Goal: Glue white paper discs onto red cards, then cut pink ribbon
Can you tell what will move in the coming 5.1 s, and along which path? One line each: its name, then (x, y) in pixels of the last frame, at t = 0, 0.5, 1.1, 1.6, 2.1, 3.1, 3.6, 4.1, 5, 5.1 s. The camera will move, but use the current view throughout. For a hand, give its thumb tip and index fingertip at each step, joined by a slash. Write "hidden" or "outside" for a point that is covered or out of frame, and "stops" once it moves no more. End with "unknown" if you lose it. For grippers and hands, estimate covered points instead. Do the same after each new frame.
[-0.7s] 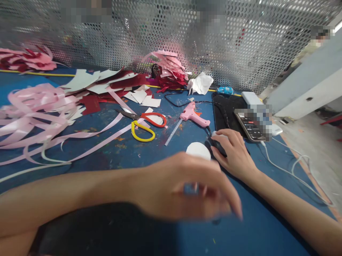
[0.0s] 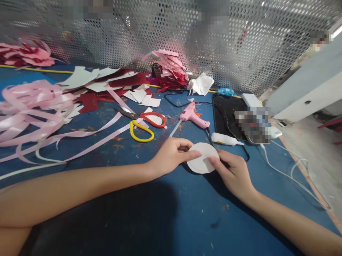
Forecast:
round red card with ornate pattern and white back: (203, 158) (201, 157) (203, 159) (207, 153) (204, 157) (206, 162) (212, 154) (206, 157) (200, 165) (201, 160)
round red card with gold lettering and white back: (203, 158) (201, 157) (203, 159) (207, 153) (204, 157) (206, 162) (212, 154) hidden hidden hidden
left hand: (203, 157)/(198, 156) (202, 160)/(197, 155) (202, 153)/(197, 154) (203, 155)/(202, 153) (204, 156)/(200, 156) (203, 158)/(202, 159) (204, 160)/(207, 152) (206, 158)/(210, 151) (205, 165)/(199, 163) (206, 163)/(199, 162)
right hand: (209, 157)/(213, 168) (206, 156)/(210, 167) (205, 159)/(211, 170) (208, 153)/(210, 164) (204, 160)/(203, 158) (204, 157)/(211, 162) (209, 156)/(210, 159) (217, 163)/(208, 157) (206, 169)/(215, 175) (206, 167)/(213, 172)

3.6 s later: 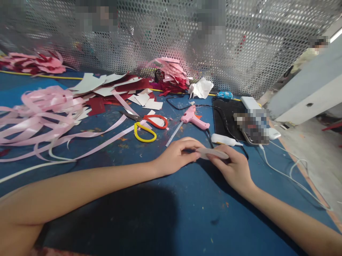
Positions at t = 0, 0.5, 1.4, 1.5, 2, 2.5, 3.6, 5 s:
round red card with ornate pattern and white back: (212, 153) (205, 155) (200, 163) (201, 159) (208, 152) (207, 150) (204, 149) (204, 146)
round red card with gold lettering and white back: (212, 153) hidden hidden hidden hidden hidden (204, 149) (195, 149)
left hand: (203, 158)/(207, 151) (204, 155)/(209, 150) (205, 163)/(199, 162) (205, 161)/(199, 160) (205, 154)/(205, 150) (203, 151)/(204, 148) (200, 149)/(200, 143) (195, 138)/(198, 136)
right hand: (208, 155)/(210, 158) (216, 161)/(207, 154) (206, 167)/(214, 173) (206, 165)/(212, 170) (209, 157)/(211, 170) (208, 153)/(206, 158) (211, 148)/(215, 155) (213, 146)/(210, 152)

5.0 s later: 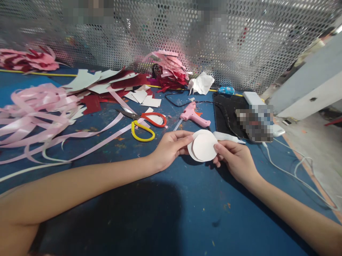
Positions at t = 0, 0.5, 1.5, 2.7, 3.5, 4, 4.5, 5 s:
white glue bottle: (227, 137) (227, 137) (227, 137) (227, 137) (227, 137) (227, 137) (227, 137) (239, 130)
round red card with ornate pattern and white back: (205, 145) (237, 122) (217, 144) hidden hidden (217, 161) (197, 173) (197, 173)
round red card with gold lettering and white back: (196, 149) (200, 140) (203, 142) (204, 149) (205, 154) (205, 156) (187, 128) (197, 144)
left hand: (196, 138)/(198, 135) (192, 134)/(193, 132) (195, 137)/(193, 137) (199, 145)/(200, 139) (202, 151)/(205, 144) (195, 156)/(194, 154) (188, 130)/(181, 123) (191, 143)/(197, 132)
right hand: (214, 145)/(212, 151) (247, 127)/(244, 125) (219, 146)/(215, 140) (209, 152)/(208, 149) (208, 156)/(206, 156) (223, 158)/(219, 156) (223, 168)/(207, 158) (236, 140)/(239, 125)

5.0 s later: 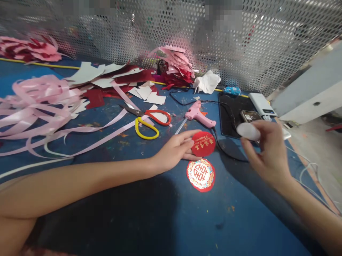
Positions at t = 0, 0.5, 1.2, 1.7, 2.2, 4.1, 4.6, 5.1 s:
white glue bottle: (249, 132) (246, 125) (222, 126) (228, 128) (222, 123) (309, 94) (308, 94) hidden
round red card with gold lettering and white back: (203, 144) (202, 145) (201, 142) (204, 143) (204, 142) (206, 172) stops
left hand: (197, 142)/(203, 132) (198, 149)/(205, 137) (199, 146)/(202, 135) (197, 147)/(203, 135) (197, 147)/(203, 134) (198, 181)/(210, 181) (187, 183)/(209, 181) (193, 211)/(219, 172)
right hand: (243, 142)/(248, 126) (227, 141)/(235, 130) (214, 133)/(217, 123) (217, 129)/(226, 133) (215, 125)/(217, 126) (328, 55)/(340, 82) (321, 53)/(329, 78) unknown

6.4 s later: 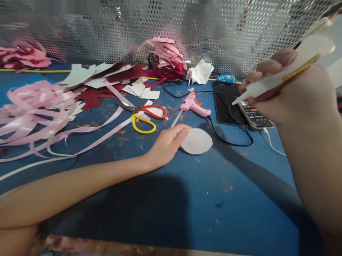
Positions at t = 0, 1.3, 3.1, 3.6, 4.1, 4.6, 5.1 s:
white glue bottle: (289, 69) (218, 117) (215, 116) stops
round red card with ornate pattern and white back: (196, 142) (187, 124) (203, 137) (186, 104) (182, 115) (165, 101) (170, 107)
round red card with gold lettering and white back: hidden hidden (203, 126) (186, 99) hidden hidden hidden
left hand: (189, 133)/(195, 135) (181, 127)/(185, 114) (180, 145)/(199, 137) (172, 115)/(187, 104) (172, 112)/(180, 107) (157, 101)/(162, 95) (163, 106)/(167, 101)
right hand: (274, 63)/(259, 54) (230, 115)/(220, 116) (227, 103)/(222, 105) (197, 105)/(204, 124) (232, 78)/(239, 94) (217, 95)/(225, 105) (265, 55)/(264, 83)

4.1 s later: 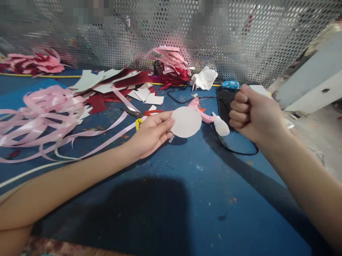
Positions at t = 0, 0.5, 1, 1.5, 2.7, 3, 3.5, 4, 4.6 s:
round red card with ornate pattern and white back: (186, 122) (169, 107) (174, 114) (177, 115) (189, 132) (187, 135) (186, 138) (181, 135) (175, 130)
left hand: (176, 120)/(184, 114) (162, 107)/(167, 102) (167, 112)/(172, 108) (169, 113)/(174, 108) (183, 128)/(189, 124) (183, 130)/(188, 126) (181, 133)/(187, 130) (175, 132)/(186, 117) (190, 136)/(191, 162)
right hand: (237, 86)/(245, 103) (222, 102)/(230, 113) (272, 66)/(271, 94) (190, 148)/(199, 154) (184, 153)/(192, 152) (187, 148)/(196, 149) (200, 134)/(207, 142) (316, 56)/(296, 96) (212, 109)/(195, 116)

